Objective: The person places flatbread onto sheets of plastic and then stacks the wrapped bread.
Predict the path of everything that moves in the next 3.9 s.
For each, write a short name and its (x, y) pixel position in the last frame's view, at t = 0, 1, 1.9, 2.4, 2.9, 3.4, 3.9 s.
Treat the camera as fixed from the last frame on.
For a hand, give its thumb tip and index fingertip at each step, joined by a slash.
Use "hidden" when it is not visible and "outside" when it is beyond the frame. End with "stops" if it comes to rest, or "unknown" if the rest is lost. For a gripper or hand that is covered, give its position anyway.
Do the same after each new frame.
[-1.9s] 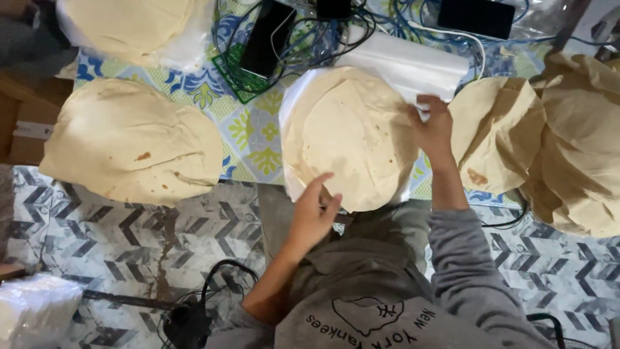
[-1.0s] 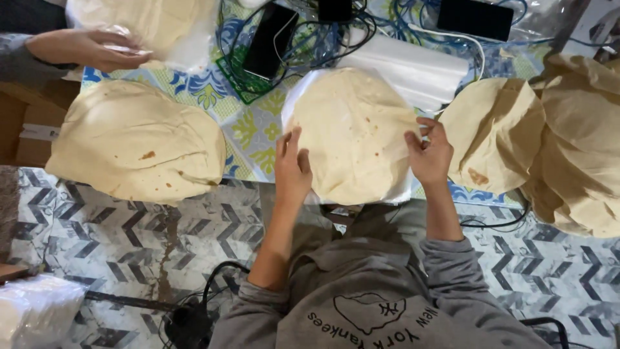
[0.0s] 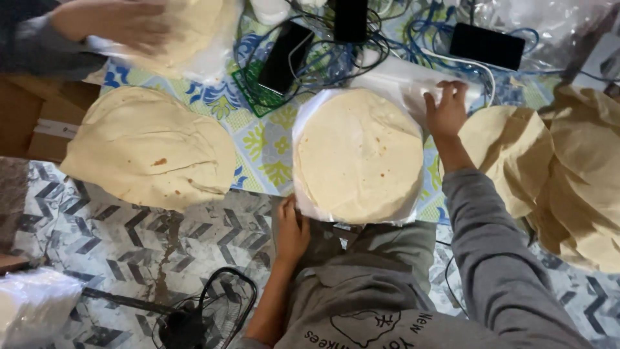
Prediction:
clear plastic sheet: (418, 89) (421, 121) (345, 185) (361, 189) (353, 179) (353, 179) (339, 185)
clear plastic sheet: hidden hidden hidden hidden (399, 171) (419, 153) (465, 50)
left hand: (305, 215)/(293, 196) (323, 202)/(324, 191) (338, 202)/(332, 219) (340, 208)/(337, 205) (337, 215)/(336, 212) (306, 198)/(308, 201) (295, 197)/(298, 189)
right hand: (427, 92)/(434, 82) (479, 122)/(485, 122) (394, 200)/(400, 194) (398, 194)/(397, 193) (379, 207)/(378, 193) (450, 139)/(454, 148) (470, 98)/(481, 61)

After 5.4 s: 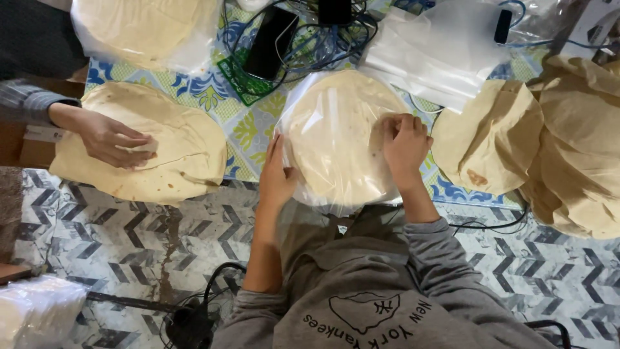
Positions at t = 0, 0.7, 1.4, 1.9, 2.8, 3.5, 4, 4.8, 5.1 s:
round flatbread with brown spot: (487, 136) (487, 136) (487, 136) (487, 136) (487, 136) (487, 136) (487, 136) (500, 138) (456, 161)
clear plastic sheet: (337, 143) (335, 142) (349, 137) (348, 135) (350, 143) stops
left hand: (289, 168)/(280, 134) (287, 179)/(281, 141) (294, 155)/(271, 124) (302, 191)/(284, 171) (341, 146)/(332, 120) (334, 112)/(322, 88) (327, 184)/(316, 149) (323, 207)/(328, 201) (406, 233)/(411, 209)
right hand: (388, 124)/(398, 121) (386, 129)/(395, 130) (407, 106)/(424, 98) (406, 170)/(419, 152) (342, 140)/(339, 118) (343, 106)/(345, 82) (377, 169)/(387, 144) (450, 174)/(457, 162) (464, 185)/(464, 184)

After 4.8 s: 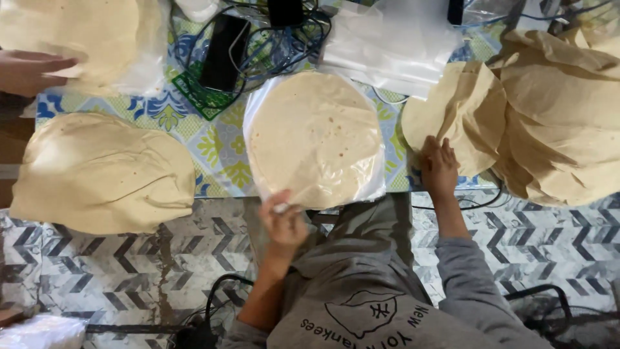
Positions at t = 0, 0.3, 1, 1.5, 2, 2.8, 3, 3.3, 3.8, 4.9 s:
round flatbread with brown spot: (455, 118) (416, 146) (405, 173) (418, 203) (228, 260) (344, 242) (360, 238) (324, 208) (311, 143) (309, 138)
round creased flatbread: hidden (419, 149) (409, 179) (440, 214) (543, 183) (396, 173) stops
left hand: (292, 210)/(295, 205) (378, 224)/(381, 199) (378, 205)/(372, 211) (374, 227)/(380, 223) (257, 273)/(261, 250) (280, 273)/(308, 236) (324, 265)/(330, 259) (280, 211)/(285, 201) (269, 160)/(250, 143) (256, 207)/(251, 199)
right hand: (419, 158)/(425, 145) (432, 167)/(433, 166) (382, 220)/(388, 205) (504, 196)/(491, 191) (565, 176)/(555, 177) (387, 223)/(386, 225) (397, 228)/(387, 233) (396, 177)/(373, 166) (354, 114)/(364, 93) (386, 60)/(395, 36)

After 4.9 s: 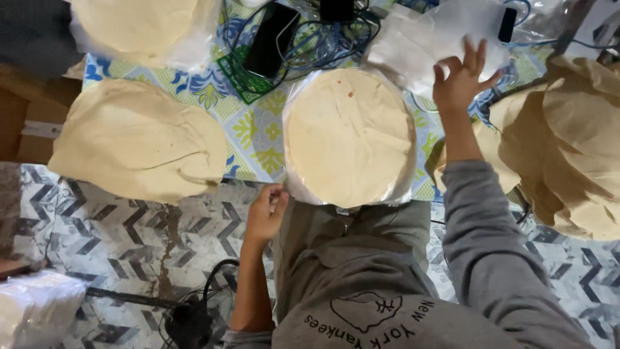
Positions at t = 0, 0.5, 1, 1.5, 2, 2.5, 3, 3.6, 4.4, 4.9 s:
clear plastic sheet: hidden (354, 136) (339, 147) (343, 146) (343, 147) (350, 138) stops
left hand: (286, 197)/(281, 188) (327, 172)/(322, 166) (295, 170)/(288, 168) (291, 150)/(285, 134) (288, 140)/(288, 123) (302, 104)/(286, 93) (301, 179)/(287, 162) (272, 176)/(264, 165) (334, 137)/(319, 117) (313, 107)/(298, 96)
right hand: (434, 71)/(448, 49) (344, 217)/(347, 203) (390, 160)/(406, 143) (385, 151)/(394, 139) (394, 127)/(399, 127) (410, 114)/(416, 113) (407, 173)/(415, 156) (425, 166)/(441, 157) (351, 103)/(352, 82) (380, 78)/(385, 70)

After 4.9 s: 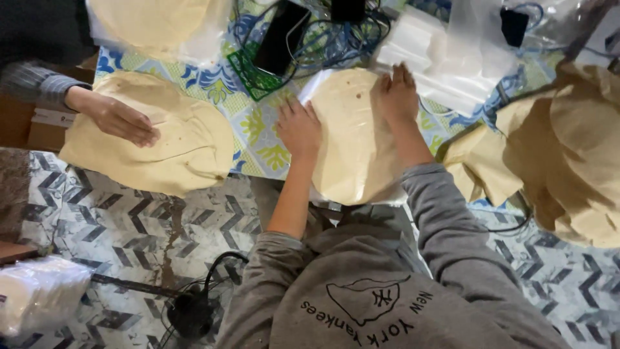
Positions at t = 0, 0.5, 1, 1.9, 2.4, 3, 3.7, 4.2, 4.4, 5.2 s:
round creased flatbread: (479, 163) (476, 158) (467, 156) (372, 219) (352, 240) (348, 148) (350, 139) (350, 140) (348, 141) (352, 137)
clear plastic sheet: (479, 41) (479, 41) (479, 41) (479, 41) (479, 41) (479, 41) (479, 41) (479, 41) (479, 41) (466, 89)
left hand: (314, 108)/(299, 96) (284, 195)/(287, 173) (279, 191)/(282, 185) (305, 215)/(308, 208) (304, 226)/(305, 219) (298, 161)/(292, 151) (306, 173)/(300, 166) (307, 181)/(305, 180) (304, 180)/(301, 179) (318, 193)/(314, 185)
right hand: (382, 80)/(388, 72) (435, 180)/(449, 162) (488, 162)/(486, 152) (438, 213)/(433, 201) (413, 227)/(404, 207) (400, 124)/(408, 125) (399, 146)/(418, 128) (405, 150)/(418, 146) (403, 148)/(410, 145) (484, 93)/(484, 99)

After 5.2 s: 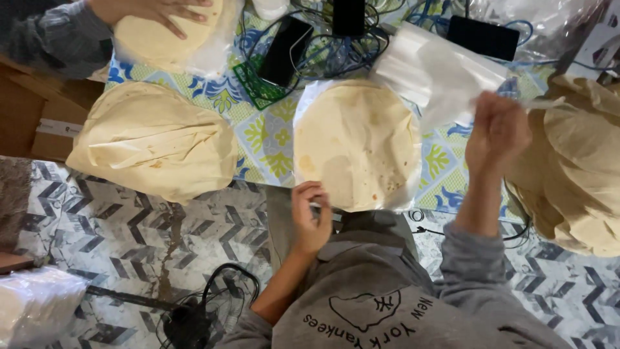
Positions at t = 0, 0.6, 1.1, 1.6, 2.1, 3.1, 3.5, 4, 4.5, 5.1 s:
clear plastic sheet: (465, 97) (385, 180) (338, 135) (343, 128) (355, 135) (358, 139) (360, 151) stops
clear plastic sheet: hidden (402, 175) (428, 56) (421, 56) stops
left hand: (322, 200)/(318, 191) (341, 199)/(343, 191) (287, 185)/(299, 182) (296, 146)/(290, 131) (303, 148)/(283, 134) (310, 161)/(305, 147) (369, 181)/(361, 154) (306, 147)/(295, 135) (274, 158)/(276, 153) (281, 164)/(280, 159)
right hand: (483, 101)/(483, 106) (421, 163)/(428, 154) (462, 122)/(473, 108) (406, 145)/(410, 142) (413, 161)/(418, 158) (422, 157)/(428, 147) (347, 114)/(350, 89) (408, 154)/(419, 132) (543, 188)/(586, 148) (562, 198)/(587, 158)

